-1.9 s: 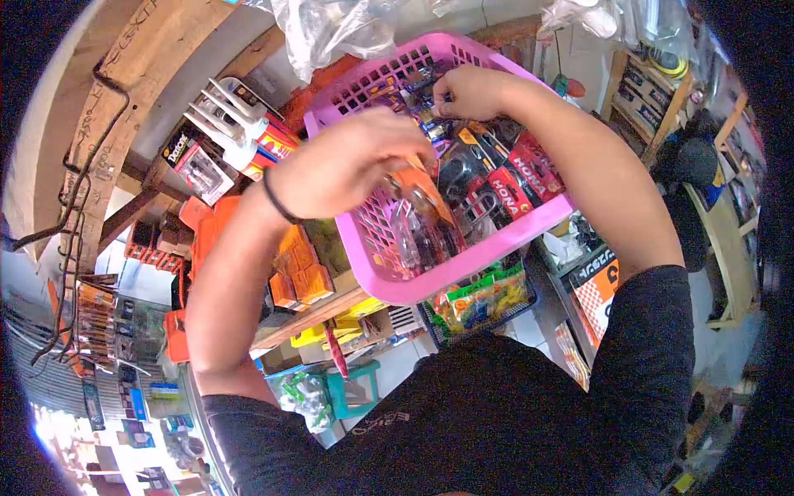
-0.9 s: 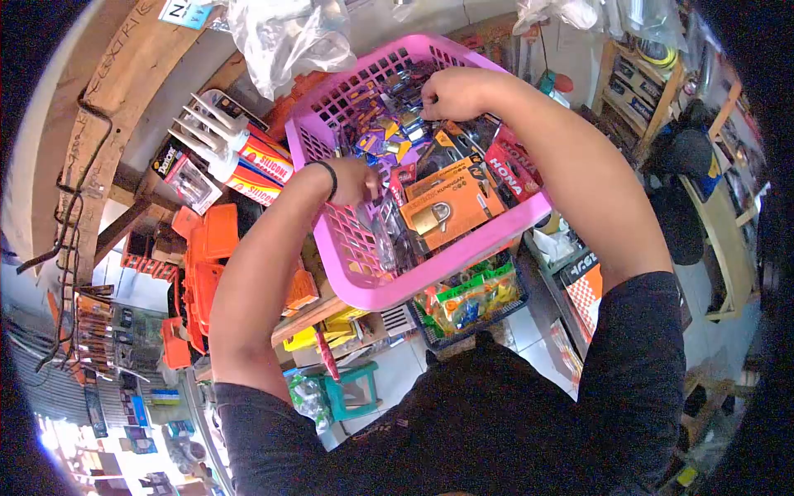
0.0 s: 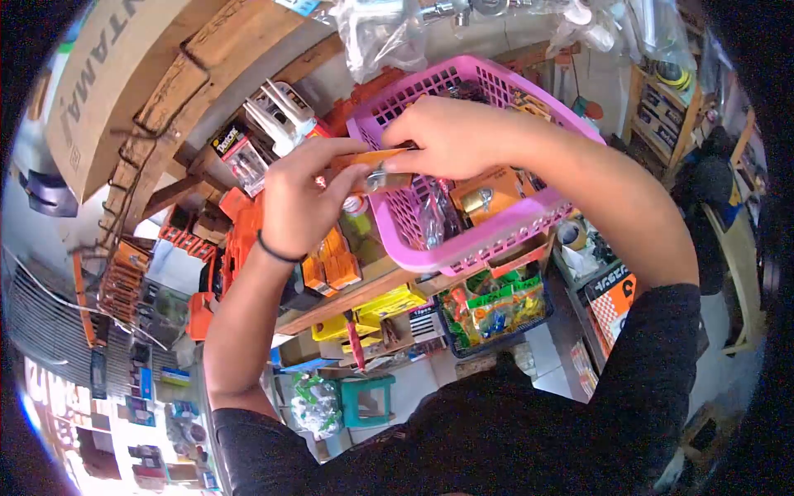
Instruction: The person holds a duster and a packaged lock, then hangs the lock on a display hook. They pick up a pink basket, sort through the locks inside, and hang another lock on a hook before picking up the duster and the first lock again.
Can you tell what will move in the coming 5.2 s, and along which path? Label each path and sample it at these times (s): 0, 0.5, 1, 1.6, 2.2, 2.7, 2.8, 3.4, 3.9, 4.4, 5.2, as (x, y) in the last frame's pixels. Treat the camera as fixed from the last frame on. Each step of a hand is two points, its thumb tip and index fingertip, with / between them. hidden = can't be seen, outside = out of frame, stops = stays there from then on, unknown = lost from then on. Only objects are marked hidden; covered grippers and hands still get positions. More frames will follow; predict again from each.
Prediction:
small orange padlock package: (378, 170) (325, 422) (339, 443) (343, 438) (310, 410) (308, 402) (308, 401) (318, 415) (311, 425) (317, 420) hidden
black feather duster with pink handle: (355, 341) (355, 341) (355, 341) (367, 370) (363, 421) (368, 404) (368, 406) (378, 392) (377, 393) (380, 391) (381, 403)
left hand: (357, 173)/(357, 152) (315, 439)/(312, 389) (323, 445)/(340, 425) (323, 442)/(340, 422) (301, 416)/(307, 399) (298, 406)/(303, 392) (298, 405)/(304, 390) (303, 417)/(308, 396) (298, 424)/(304, 404) (303, 419)/(308, 399) (311, 415)/(313, 398)
right hand: (394, 172)/(400, 158) (351, 422)/(350, 411) (358, 340)/(366, 337) (386, 399)/(388, 405) (404, 440)/(417, 446) (400, 434)/(414, 443) (399, 435)/(414, 443) (407, 437)/(421, 445) (412, 436)/(424, 445) stops

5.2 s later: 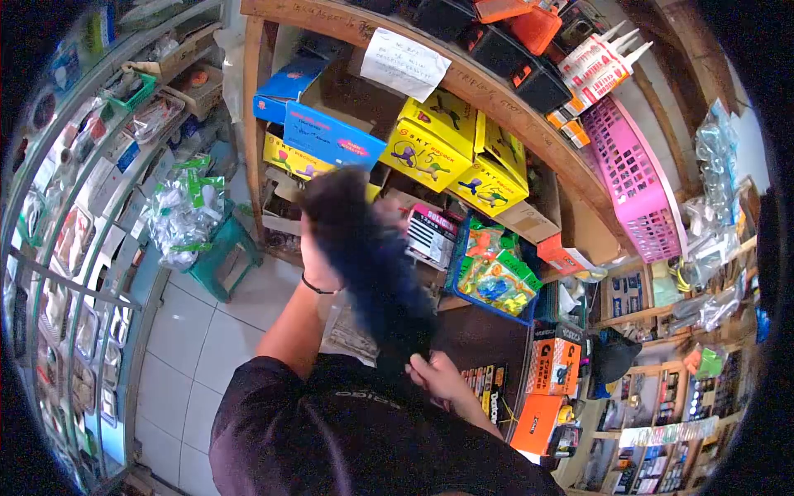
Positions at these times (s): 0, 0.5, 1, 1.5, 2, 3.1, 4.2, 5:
small orange padlock package: hidden hidden (320, 221) (309, 220) (316, 234) (301, 214) (304, 214) hidden
black feather duster with pink handle: (375, 273) (372, 276) (386, 273) (380, 274) (383, 276) (335, 291) (336, 293) (344, 285)
left hand: (310, 195)/(358, 172) (307, 198)/(353, 174) (303, 195)/(349, 173) (292, 201)/(354, 178) (300, 198)/(346, 176) (255, 222)/(315, 183) (277, 207)/(328, 183) (261, 228)/(313, 197)
right hand: (414, 354)/(410, 368) (411, 354)/(407, 370) (414, 356)/(408, 372) (407, 358)/(402, 374) (408, 362)/(405, 377) (400, 355)/(398, 370) (405, 350)/(402, 367) (395, 360)/(394, 376)

